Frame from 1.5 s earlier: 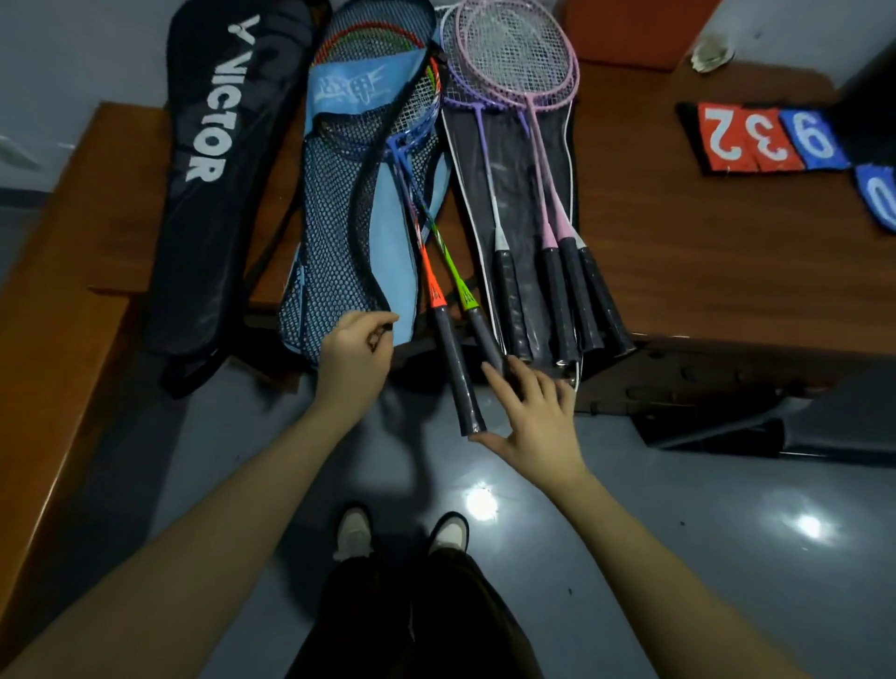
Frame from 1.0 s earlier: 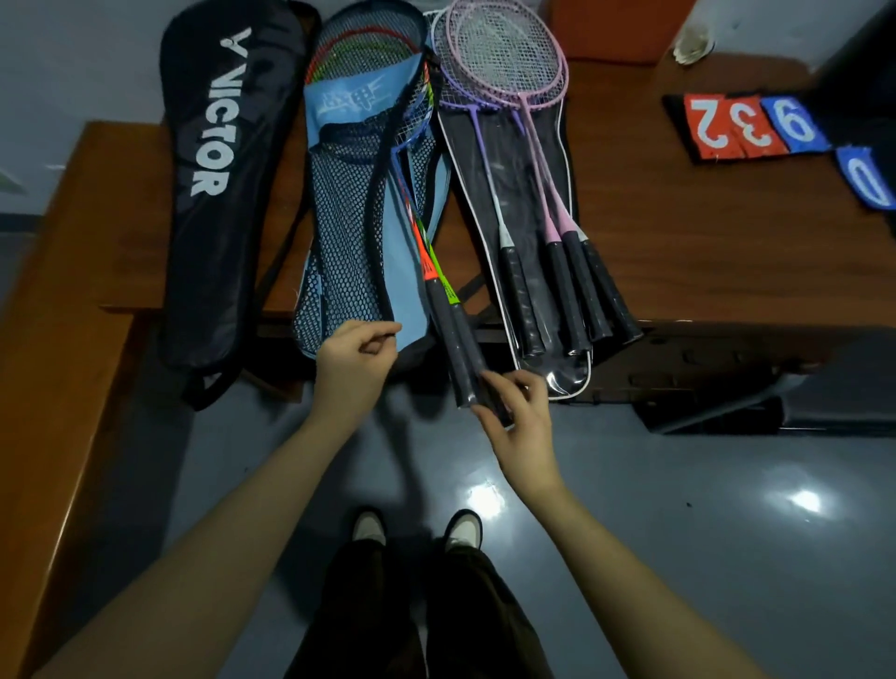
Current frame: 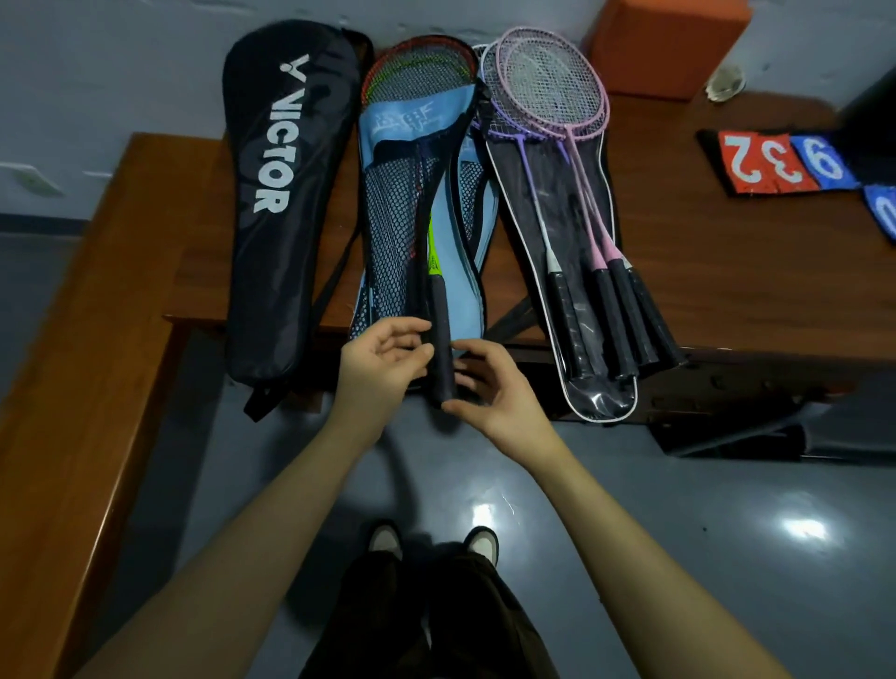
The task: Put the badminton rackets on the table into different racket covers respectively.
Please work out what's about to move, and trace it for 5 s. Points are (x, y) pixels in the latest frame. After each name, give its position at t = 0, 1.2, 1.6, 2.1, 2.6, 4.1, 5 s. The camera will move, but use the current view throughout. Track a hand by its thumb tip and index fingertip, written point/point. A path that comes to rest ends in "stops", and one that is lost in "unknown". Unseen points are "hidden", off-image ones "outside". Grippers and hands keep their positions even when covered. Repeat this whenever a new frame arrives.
blue mesh racket cover: (413, 217) (413, 218) (409, 210) (407, 207) (403, 213) (409, 166) (395, 135)
orange and green rackets: (424, 213) (421, 221) (418, 216) (409, 199) (407, 213) (412, 175) (389, 144)
left hand: (427, 348)/(428, 326) (433, 422)/(433, 365) (442, 401)/(434, 375) (419, 378)/(420, 350) (422, 364)/(424, 333) (433, 85)/(431, 86) (396, 73)/(404, 57)
right hand: (439, 406)/(449, 350) (465, 382)/(469, 359) (454, 372)/(457, 351) (448, 354)/(452, 339) (461, 361)/(465, 340) (435, 133)/(437, 119) (443, 46)/(450, 32)

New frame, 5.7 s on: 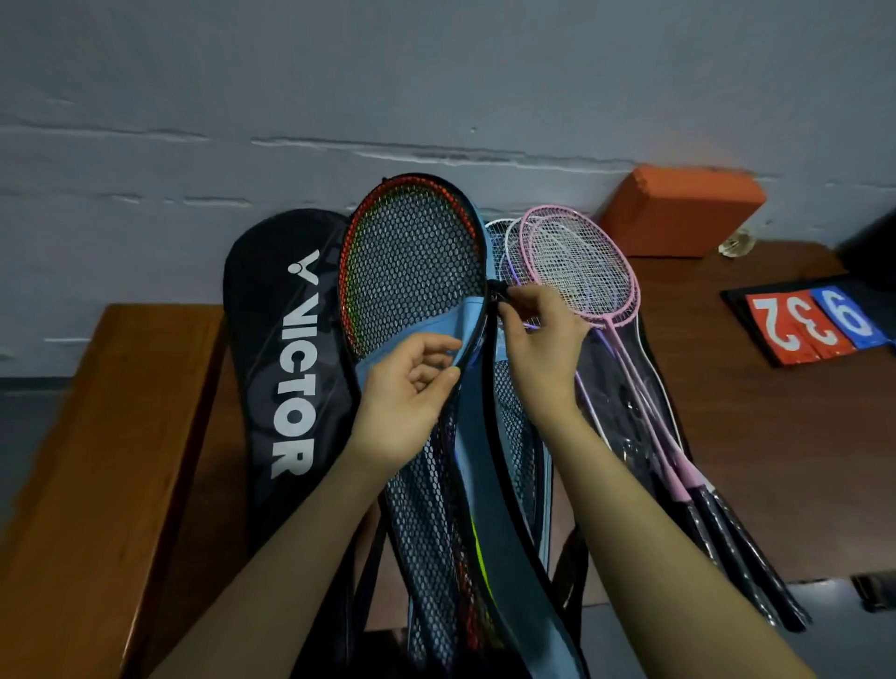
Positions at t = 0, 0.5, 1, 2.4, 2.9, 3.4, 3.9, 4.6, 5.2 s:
blue mesh racket cover: (441, 434) (458, 439) (457, 452) (461, 476) (468, 483) (482, 466) (501, 491) (492, 439) (493, 434)
orange and green rackets: (441, 448) (459, 455) (457, 467) (467, 492) (468, 494) (489, 483) (513, 501) (500, 451) (501, 439)
left hand: (455, 369)/(461, 346) (479, 360)/(480, 343) (492, 408)/(500, 392) (530, 471)/(534, 472) (561, 574)/(569, 542) (554, 530)/(551, 526) (639, 643)/(614, 580) (577, 613)/(564, 562) (545, 573)/(525, 522)
right hand: (501, 303)/(502, 290) (516, 373)/(505, 372) (528, 433)/(514, 430) (570, 551)/(566, 551) (597, 609)/(587, 604) outside outside outside/(642, 640) (620, 564)/(615, 524)

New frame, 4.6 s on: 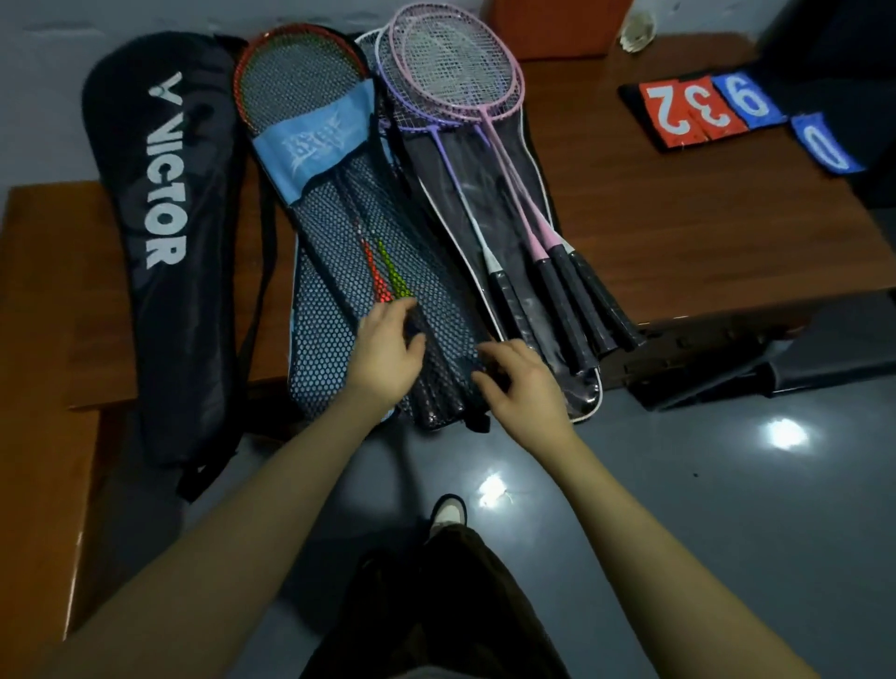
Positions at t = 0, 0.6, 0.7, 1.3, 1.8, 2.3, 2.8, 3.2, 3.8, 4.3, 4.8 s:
blue mesh racket cover: (361, 224) (367, 224) (370, 223) (286, 219) (159, 221) (180, 241) (183, 241) (166, 233) stops
orange and green rackets: (364, 228) (369, 222) (372, 221) (276, 202) (136, 199) (166, 231) (173, 239) (167, 230) stops
blue mesh racket cover: (322, 308) (322, 308) (322, 308) (322, 308) (322, 308) (322, 308) (322, 308) (322, 308) (341, 186) (321, 176) (327, 185)
left hand: (421, 335)/(412, 301) (391, 306)/(371, 267) (399, 304)/(375, 267) (228, 270)/(224, 231) (56, 272)/(39, 230) (133, 311)/(101, 273) (150, 297)/(136, 263) (292, 220)/(291, 202) (331, 218)/(309, 189) (290, 194)/(277, 181) (320, 209)/(299, 186)
right hand: (475, 370)/(476, 347) (455, 289)/(452, 260) (448, 285)/(444, 257) (323, 262)/(325, 227) (170, 258)/(169, 221) (193, 298)/(191, 255) (240, 299)/(252, 277) (366, 222)/(370, 209) (400, 225)/(402, 199) (406, 210)/(399, 194) (410, 211)/(404, 194)

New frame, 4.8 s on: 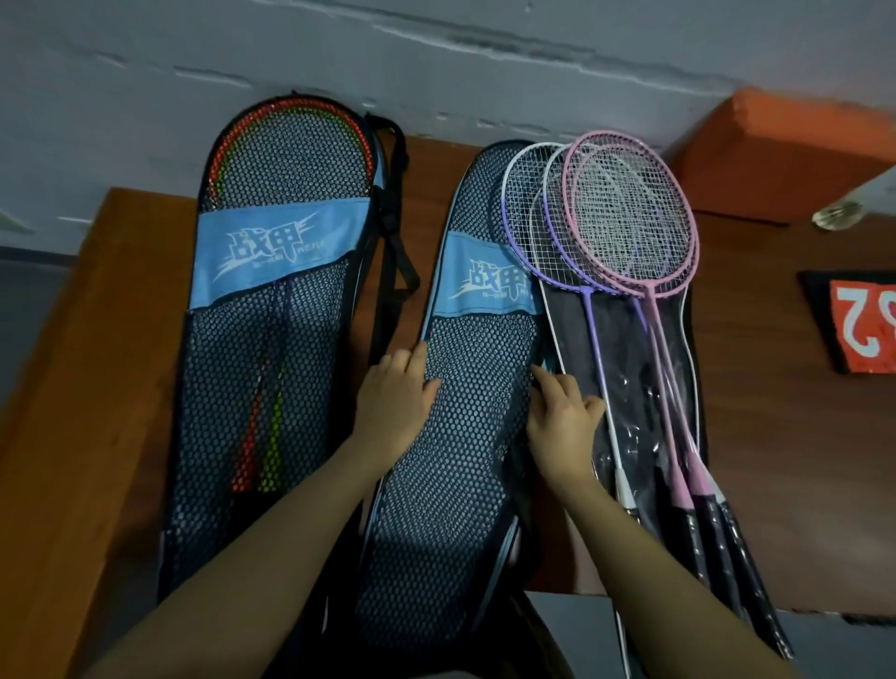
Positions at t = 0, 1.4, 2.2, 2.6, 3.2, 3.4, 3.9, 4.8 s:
blue mesh racket cover: (470, 392) (418, 399) (401, 440) (340, 408) (421, 372) (489, 391) (563, 392) (560, 415)
left hand: (440, 372)/(421, 333) (367, 384)/(357, 350) (448, 322)/(450, 301) (371, 253)/(374, 219) (340, 260)/(331, 202) (459, 353)/(444, 264) (526, 357)/(526, 310) (559, 362)/(554, 322)
right hand: (538, 394)/(534, 367) (480, 397)/(507, 365) (448, 407)/(444, 366) (396, 386)/(408, 337) (506, 306)/(492, 267) (535, 335)/(525, 291) (622, 330)/(616, 300) (666, 399)/(674, 378)

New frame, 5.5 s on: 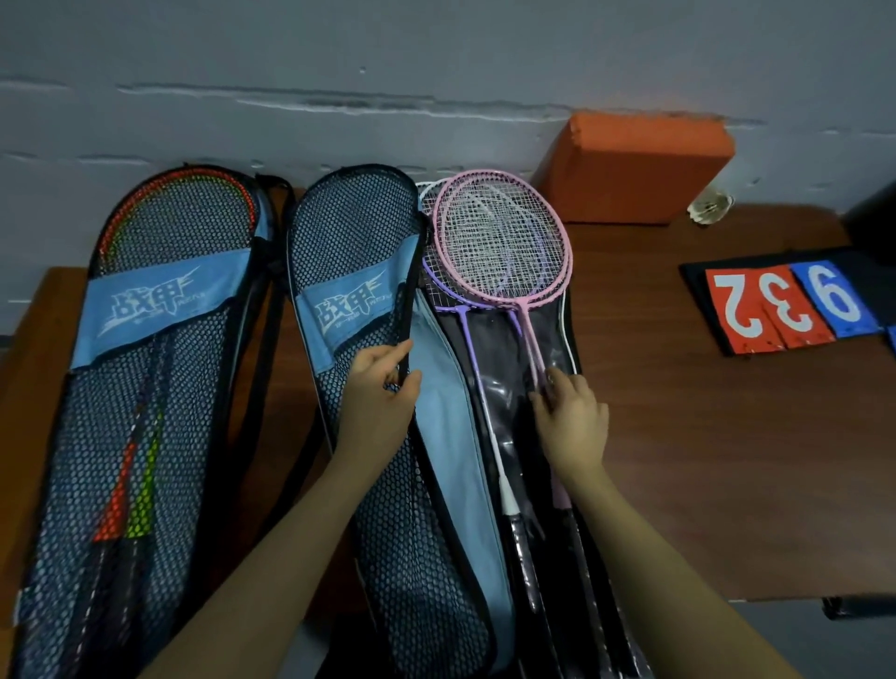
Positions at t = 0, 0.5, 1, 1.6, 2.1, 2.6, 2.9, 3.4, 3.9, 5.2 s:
blue mesh racket cover: (406, 420) (408, 418) (406, 426) (467, 417) (467, 416) (464, 414) (461, 412) (446, 434) (398, 422) (376, 431)
pair of pink rackets: (546, 392) (549, 392) (544, 405) (637, 407) (652, 492) (616, 509) (635, 518) (568, 504) (481, 450) (477, 474)
left hand: (413, 365)/(406, 329) (414, 362)/(408, 325) (410, 361)/(402, 327) (456, 328)/(442, 296) (488, 332)/(456, 291) (494, 368)/(477, 319) (490, 359)/(477, 313) (487, 393)/(475, 347) (419, 400)/(414, 360) (462, 621)/(437, 565)
right hand: (538, 394)/(548, 372) (546, 393)/(546, 367) (531, 392)/(535, 363) (626, 397)/(624, 368) (646, 499)/(640, 476) (604, 507)/(597, 474) (624, 519)/(609, 492) (561, 510)/(549, 490) (473, 444)/(464, 426) (543, 643)/(541, 569)

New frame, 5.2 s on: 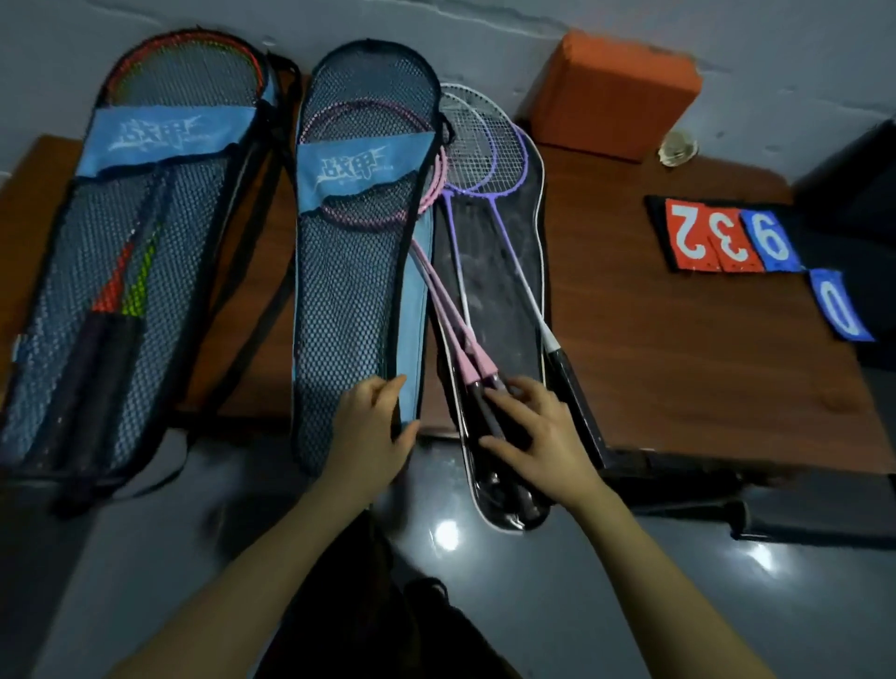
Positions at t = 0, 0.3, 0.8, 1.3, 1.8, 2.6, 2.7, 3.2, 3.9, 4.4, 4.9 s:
blue mesh racket cover: (358, 252) (361, 274) (359, 290) (348, 309) (327, 302) (314, 318) (315, 320) (354, 316) (375, 284) (383, 267) (381, 237)
pair of pink rackets: (442, 301) (452, 322) (421, 326) (384, 305) (346, 293) (313, 306) (315, 308) (350, 319) (376, 295) (385, 290) (386, 263)
left hand: (415, 424)/(398, 383) (403, 477)/(380, 433) (372, 460)/(380, 425) (387, 486)/(386, 451) (350, 477)/(340, 441) (339, 481)/(328, 443) (356, 482)/(344, 444) (392, 465)/(405, 425) (398, 338)/(401, 307) (382, 187)/(380, 176) (413, 145)/(406, 141)
right hand: (482, 434)/(488, 387) (507, 542)/(512, 445) (462, 534)/(473, 474) (409, 484)/(424, 440) (397, 506)/(424, 451) (378, 482)/(399, 441) (380, 485)/(393, 450) (445, 490)/(449, 455) (450, 347)/(457, 330) (413, 215)/(430, 207) (406, 192)/(411, 173)

